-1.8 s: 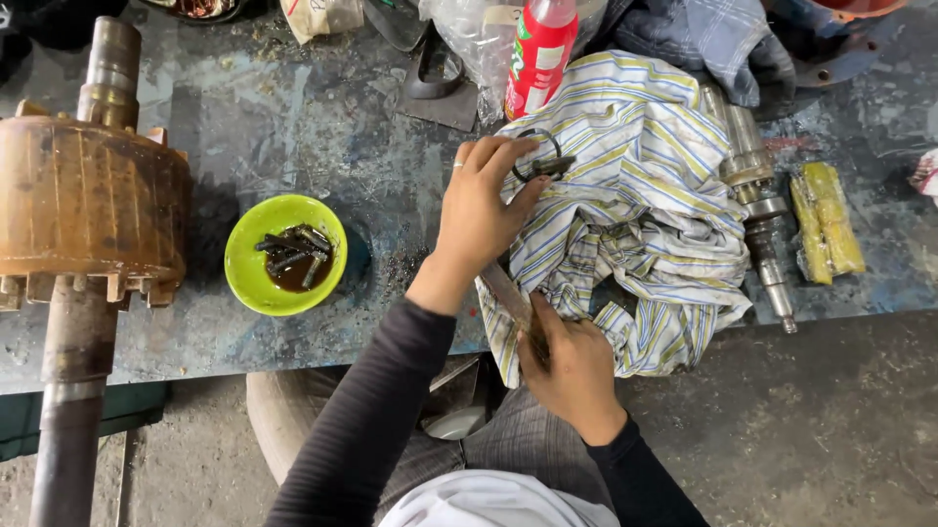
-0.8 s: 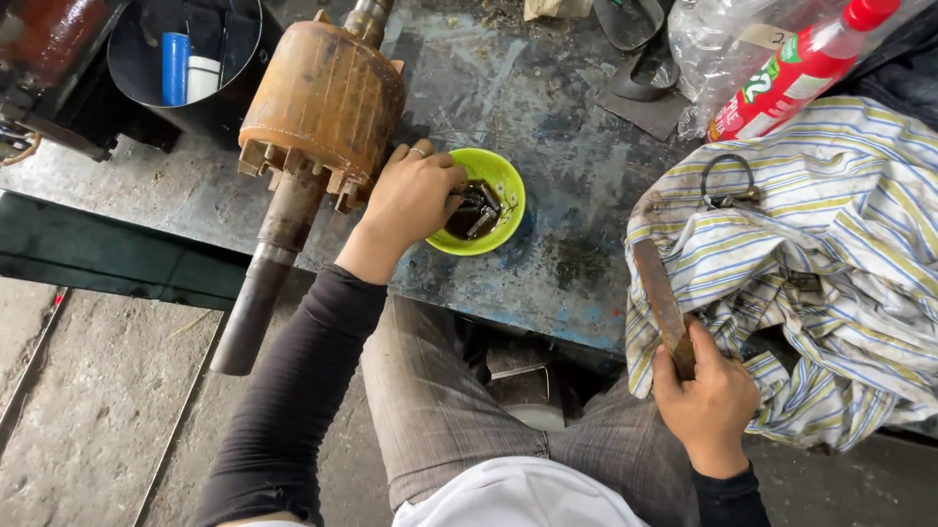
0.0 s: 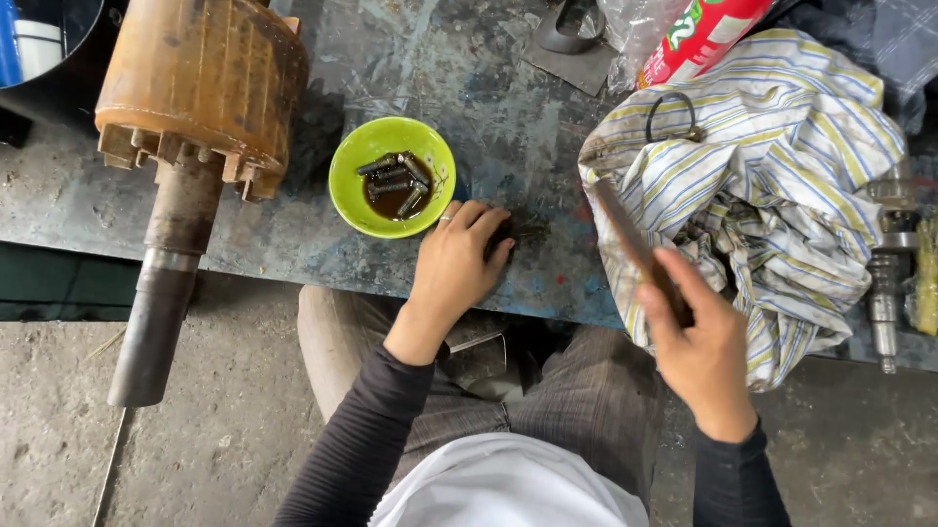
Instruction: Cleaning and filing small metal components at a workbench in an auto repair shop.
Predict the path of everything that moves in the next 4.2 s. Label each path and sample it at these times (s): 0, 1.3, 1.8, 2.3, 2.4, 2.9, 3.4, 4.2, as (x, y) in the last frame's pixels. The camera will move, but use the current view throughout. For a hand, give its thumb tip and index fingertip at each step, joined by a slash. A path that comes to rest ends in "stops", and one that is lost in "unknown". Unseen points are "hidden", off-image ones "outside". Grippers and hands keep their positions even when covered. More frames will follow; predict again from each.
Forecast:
wooden-handled wire brush: (636, 246) (537, 228) (538, 235) (518, 227) (527, 232) (521, 239) (530, 232) (543, 242)
dark metal bolt: (517, 231) (507, 234) (498, 239) (498, 238) (500, 236) (501, 237) stops
left hand: (508, 244)/(504, 218) (499, 239)/(497, 234) (496, 241)/(496, 235) (497, 240)/(496, 237) (499, 241)/(495, 237) (500, 243)/(496, 238) (500, 241)/(496, 238) (517, 258)/(506, 221)
right hand: (640, 290)/(657, 253) (544, 274)/(537, 233) (548, 278)/(538, 240) (530, 267)/(517, 233) (544, 270)/(530, 239) (535, 284)/(519, 249) (540, 284)/(527, 241) (553, 287)/(552, 247)

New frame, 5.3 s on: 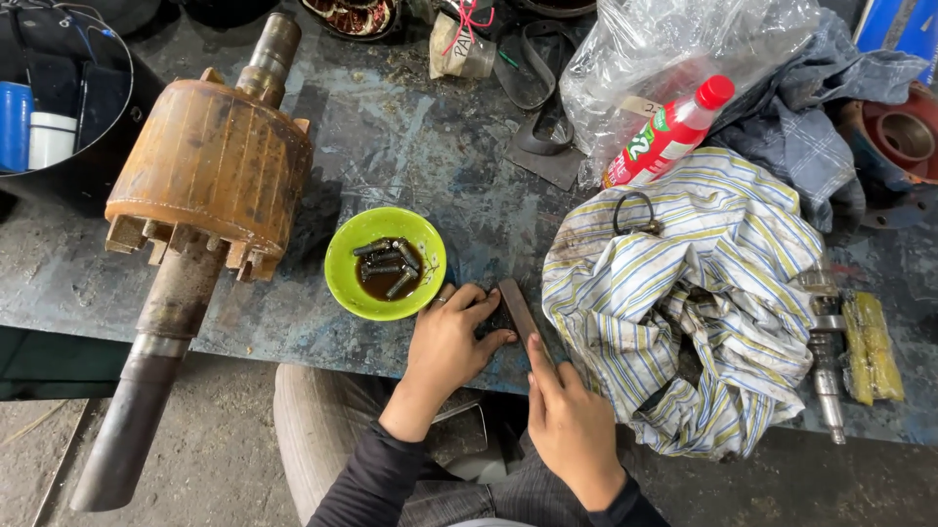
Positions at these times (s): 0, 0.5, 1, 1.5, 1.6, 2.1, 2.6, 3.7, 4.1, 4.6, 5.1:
right hand: (531, 385)/(533, 337) (526, 376)/(529, 330) (528, 383)/(531, 336) (526, 381)/(529, 333) (523, 368)/(528, 321) (522, 367)/(526, 319) (521, 361)/(525, 312) (521, 369)/(524, 322) (524, 381)/(529, 332) stops

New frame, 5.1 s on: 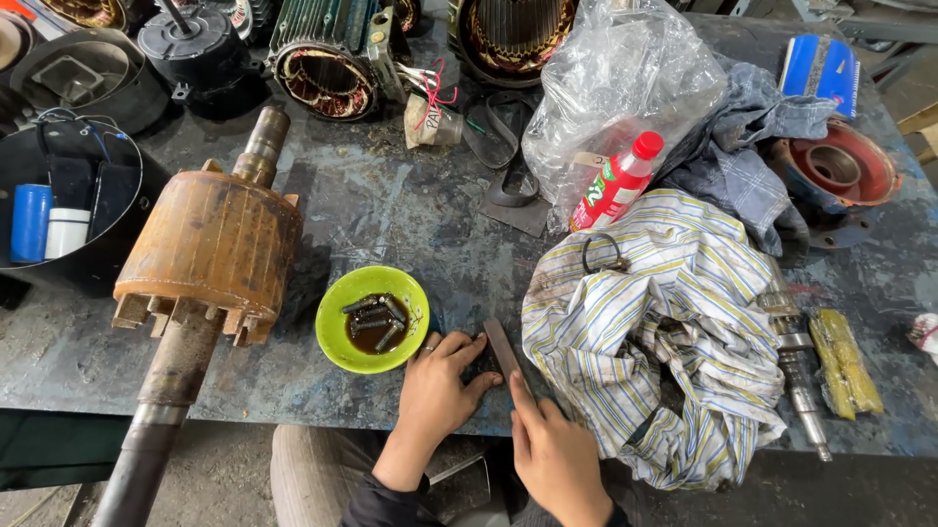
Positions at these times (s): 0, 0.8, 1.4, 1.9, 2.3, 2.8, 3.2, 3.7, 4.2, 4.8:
right hand: (512, 419)/(512, 371) (520, 434)/(517, 386) (514, 427)/(514, 377) (519, 437)/(518, 388) (504, 399)/(504, 353) (506, 404)/(507, 357) (511, 430)/(516, 379) (509, 415)/(511, 367) (516, 439)/(520, 387) (514, 423)/(514, 377)

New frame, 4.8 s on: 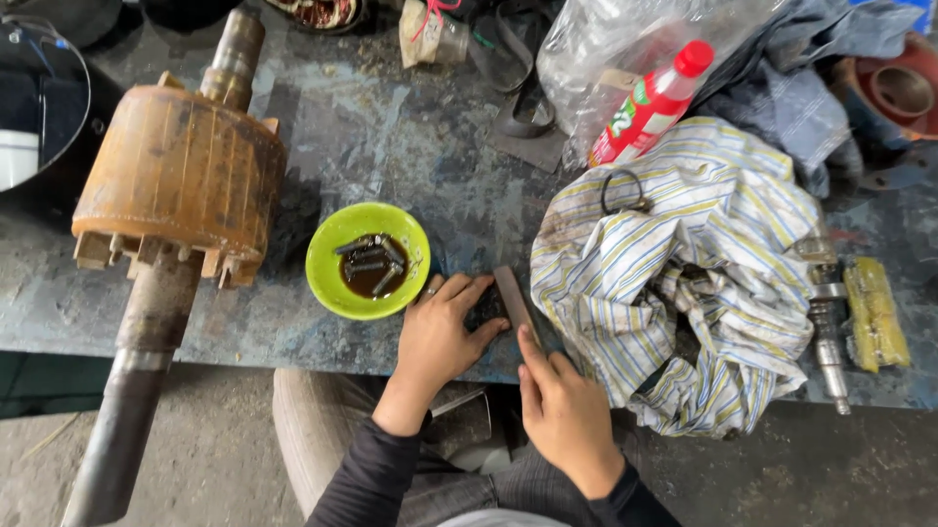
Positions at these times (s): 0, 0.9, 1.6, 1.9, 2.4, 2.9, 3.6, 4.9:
wooden-handled wire brush: (520, 316) (513, 303) (519, 318) (509, 292) (511, 302) (515, 310) (536, 321) (489, 317)
dark metal bolt: (491, 302) (493, 302) (493, 305) (493, 303) (495, 302) (494, 303) (498, 297) (475, 318)
left hand: (504, 318)/(488, 276) (500, 322)/(489, 279) (505, 321)/(489, 283) (502, 324)/(494, 286) (499, 321)/(494, 286) (499, 315)/(491, 286) (499, 314)/(491, 278) (471, 322)/(474, 314)
right hand: (522, 372)/(523, 324) (516, 354)/(510, 315) (524, 378)/(521, 330) (512, 338)/(504, 301) (515, 348)/(509, 311) (517, 364)/(515, 317) (543, 375)/(541, 326) (496, 360)/(487, 323)

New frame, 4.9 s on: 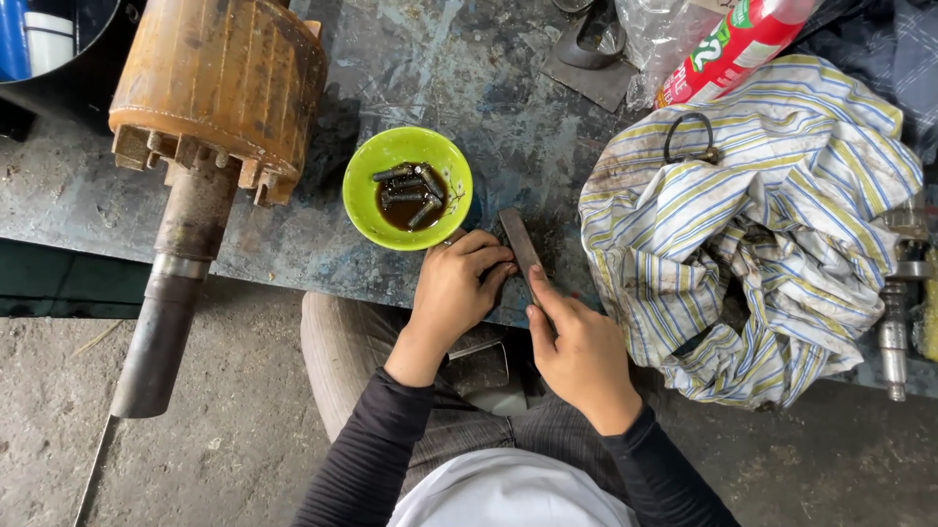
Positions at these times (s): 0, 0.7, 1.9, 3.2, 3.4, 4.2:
wooden-handled wire brush: (531, 261) (534, 263) (534, 261) (540, 279) (562, 262) (546, 237)
right hand: (534, 305)/(527, 267) (543, 310)/(534, 272) (540, 312)/(537, 268) (539, 333)/(537, 289) (560, 310)/(557, 272) (550, 288)/(540, 240)

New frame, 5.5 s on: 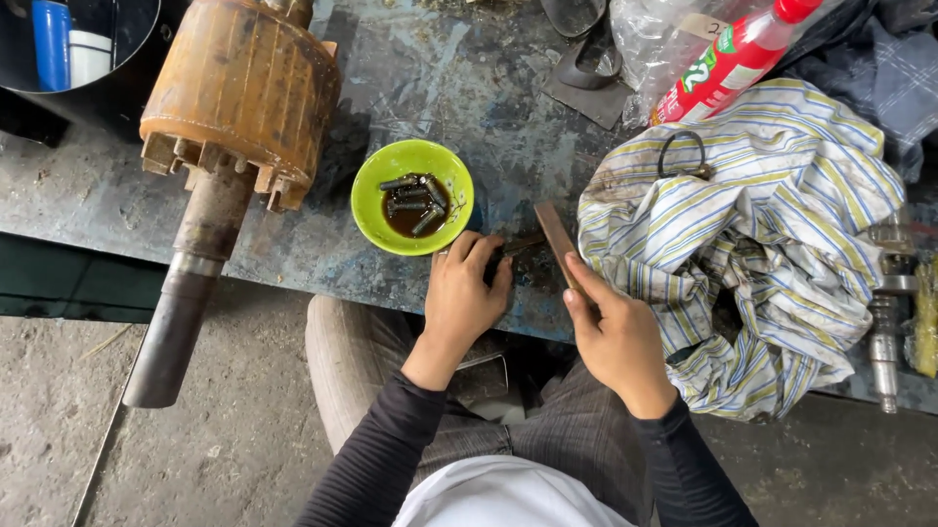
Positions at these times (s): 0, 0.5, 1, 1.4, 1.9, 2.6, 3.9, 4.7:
wooden-handled wire brush: (566, 255) (548, 241) (538, 246) (537, 236) (536, 251) (522, 244) (538, 282) (549, 266)
right hand: (574, 298)/(569, 260) (541, 292)/(535, 248) (540, 295)/(531, 249) (545, 281)/(531, 243) (543, 301)/(530, 260) (532, 291)/(519, 253) (549, 332)/(537, 295) (554, 312)/(545, 273)

